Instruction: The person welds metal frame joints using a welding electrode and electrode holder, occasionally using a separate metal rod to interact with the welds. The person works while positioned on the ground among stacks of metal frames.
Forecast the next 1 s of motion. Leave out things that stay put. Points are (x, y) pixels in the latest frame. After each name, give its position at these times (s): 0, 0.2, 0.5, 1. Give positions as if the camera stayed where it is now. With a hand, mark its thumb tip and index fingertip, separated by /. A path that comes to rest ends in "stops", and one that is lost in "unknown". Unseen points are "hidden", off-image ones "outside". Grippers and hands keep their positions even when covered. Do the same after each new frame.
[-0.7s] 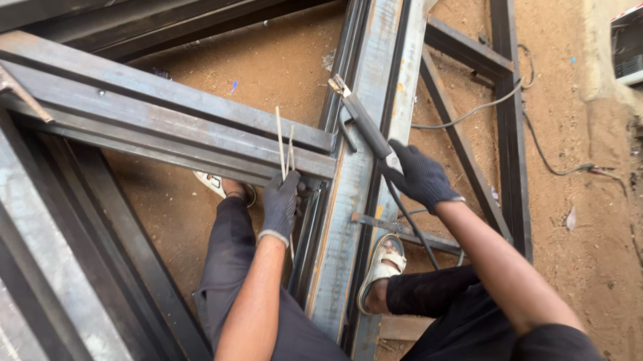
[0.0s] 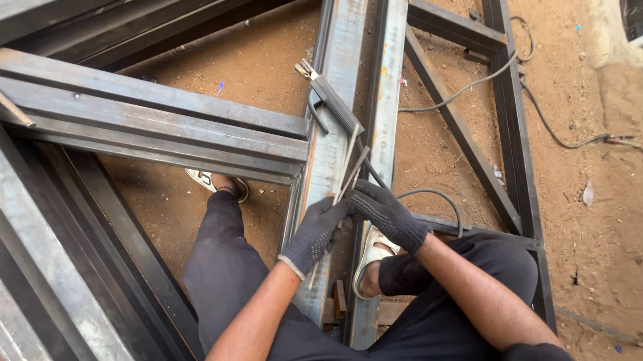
long welding electrode: (335, 206) (334, 207) (321, 201) (284, 201)
short welding electrode: (349, 182) (350, 183) (351, 171) (321, 167)
left hand: (344, 202)/(348, 214) (347, 205)/(350, 218) (330, 193)/(338, 199) (284, 192)/(291, 196)
right hand: (356, 195)/(346, 193) (348, 193)/(345, 199) (351, 170)/(347, 177) (320, 173)/(328, 172)

